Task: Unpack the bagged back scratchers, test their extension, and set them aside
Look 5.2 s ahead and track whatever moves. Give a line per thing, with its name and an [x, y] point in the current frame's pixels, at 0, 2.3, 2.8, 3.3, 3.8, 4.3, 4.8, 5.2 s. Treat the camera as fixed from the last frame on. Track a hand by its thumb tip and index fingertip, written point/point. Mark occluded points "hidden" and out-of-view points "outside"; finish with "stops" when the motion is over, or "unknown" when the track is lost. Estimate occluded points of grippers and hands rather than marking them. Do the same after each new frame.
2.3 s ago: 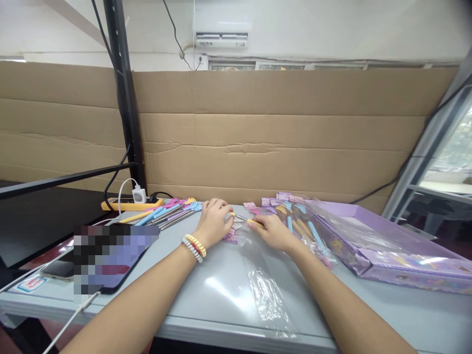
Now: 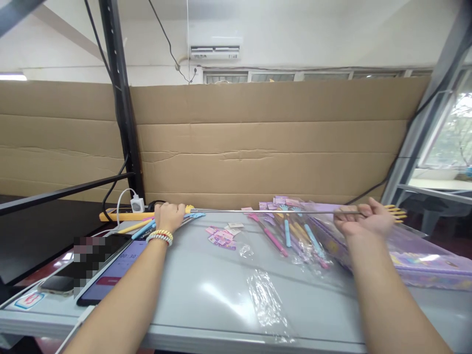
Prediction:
yellow-claw telescopic back scratcher: [288, 211] hidden [317, 217] [317, 218] [315, 220] [316, 220] [310, 222] [301, 217]
left hand: [181, 205]/[180, 215] [190, 201]/[190, 201] [195, 212]/[195, 200] [195, 207]/[193, 212] [186, 207]/[185, 209] [187, 209]/[184, 212] [190, 214]/[189, 216] [197, 215]/[195, 217]

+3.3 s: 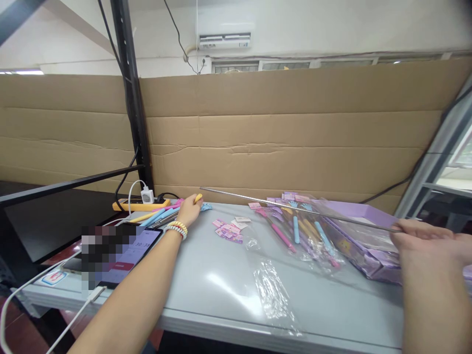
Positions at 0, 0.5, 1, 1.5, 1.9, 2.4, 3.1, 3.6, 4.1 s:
yellow-claw telescopic back scratcher: [328, 215] [327, 217] [328, 217] [321, 219] [312, 214] [307, 214] [289, 208] [290, 207] [300, 212]
left hand: [202, 200]/[200, 205] [194, 200]/[192, 202] [194, 202]/[192, 204] [197, 206]/[196, 209] [204, 208]/[202, 209] [217, 209]/[215, 207] [212, 209]/[199, 215] [206, 207]/[201, 213] [195, 200]/[195, 203]
right hand: [461, 233]/[448, 245] [462, 233]/[447, 242] [458, 232]/[443, 239] [437, 222]/[434, 235] [409, 213]/[392, 218] [410, 211]/[387, 214] [388, 207]/[381, 202] [401, 206]/[391, 205] [455, 222]/[432, 221]

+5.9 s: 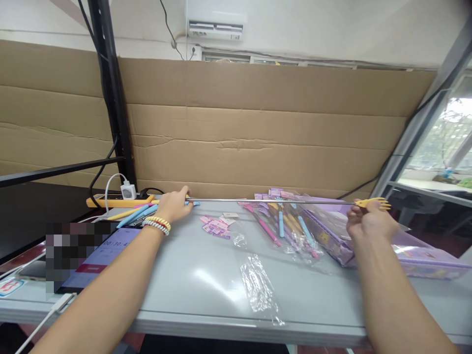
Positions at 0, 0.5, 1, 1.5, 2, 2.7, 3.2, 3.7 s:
yellow-claw telescopic back scratcher: [279, 202] [249, 203] [236, 213] [240, 214] [242, 217] [243, 223] [246, 220] [245, 216]
yellow handle grip: [156, 203] [170, 206] [185, 209] [217, 211] [224, 215] [228, 222] [231, 219] [225, 215]
left hand: [189, 202]/[188, 196] [202, 205]/[202, 199] [216, 213]/[221, 205] [210, 213]/[207, 215] [215, 216]/[214, 217] [232, 225]/[226, 228] [232, 221]/[222, 223] [225, 219]/[224, 220]
right hand: [369, 203]/[368, 200] [304, 199]/[307, 204] [265, 212]/[267, 215] [262, 212]/[264, 216] [255, 215]/[257, 220] [255, 222]/[259, 229] [255, 218]/[259, 226] [258, 217]/[259, 213]

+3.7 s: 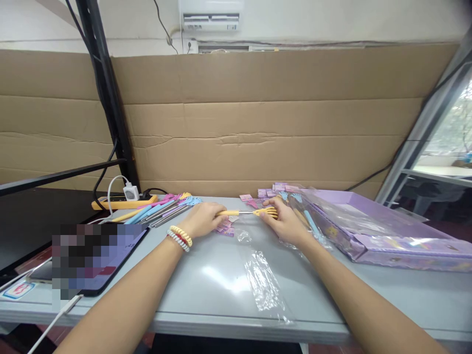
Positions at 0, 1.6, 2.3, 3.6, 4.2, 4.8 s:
yellow-claw telescopic back scratcher: [248, 212] [247, 190] [269, 196] [197, 196] [178, 204] [175, 201]
yellow handle grip: [228, 212] [237, 199] [169, 186] hidden hidden hidden
left hand: [227, 216]/[227, 217] [240, 200]/[238, 210] [171, 192]/[171, 186] [191, 201]/[193, 202] [170, 207]/[170, 206] [173, 206]/[172, 203]
right hand: [262, 213]/[262, 209] [239, 186]/[245, 197] [264, 187]/[267, 199] [233, 213]/[237, 219] [230, 219]/[239, 228] [242, 208]/[245, 215]

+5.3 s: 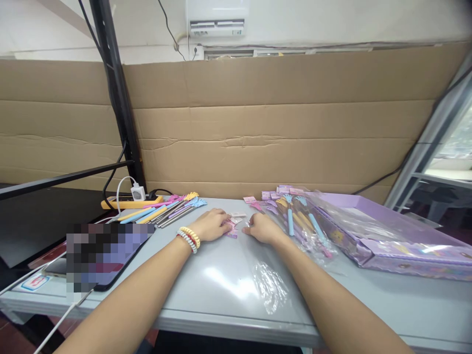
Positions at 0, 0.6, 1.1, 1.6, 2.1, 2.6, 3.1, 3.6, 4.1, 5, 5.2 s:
clear plastic bag: [264, 273] [240, 282] [220, 264] [222, 264] [219, 267] [222, 266] [220, 266] [217, 265] [215, 262] stops
small pink and white label card: [239, 215] [227, 206] [237, 209] [238, 215] [239, 219] [240, 219] [240, 217] [240, 215] [237, 218] [235, 215] [235, 215]
left hand: [231, 224]/[231, 220] [237, 212]/[235, 226] [240, 214]/[235, 231] [241, 223]/[235, 234] [238, 225]/[233, 235] [238, 226]/[231, 236] [236, 227]/[234, 236] [241, 221]/[239, 228] [232, 222]/[230, 229] stops
right hand: [244, 230]/[250, 228] [236, 229]/[233, 224] [245, 218]/[238, 204] [243, 222]/[234, 211] [247, 223]/[237, 212] [244, 225]/[236, 211] [244, 222]/[239, 210] [251, 210]/[245, 210] [242, 216]/[241, 217] [240, 220]/[242, 222] [238, 221]/[237, 221]

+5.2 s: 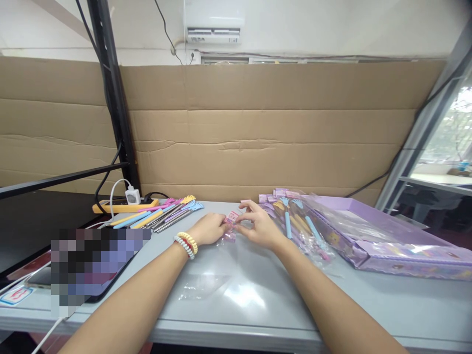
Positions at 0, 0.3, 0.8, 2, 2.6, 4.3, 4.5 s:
clear plastic bag: [212, 267] [213, 268] [214, 264] [220, 264] [219, 245] hidden hidden
small pink and white label card: [233, 218] [235, 222] [258, 200] hidden hidden hidden hidden
left hand: [229, 224]/[226, 233] [228, 227]/[225, 234] [227, 224]/[225, 230] [229, 220]/[233, 213] [215, 197]/[215, 200] [231, 213]/[230, 207] [231, 213]/[231, 208]
right hand: [237, 225]/[235, 225] [240, 222]/[238, 223] [262, 200]/[260, 203] [237, 217]/[239, 220] [234, 224]/[232, 222] unknown

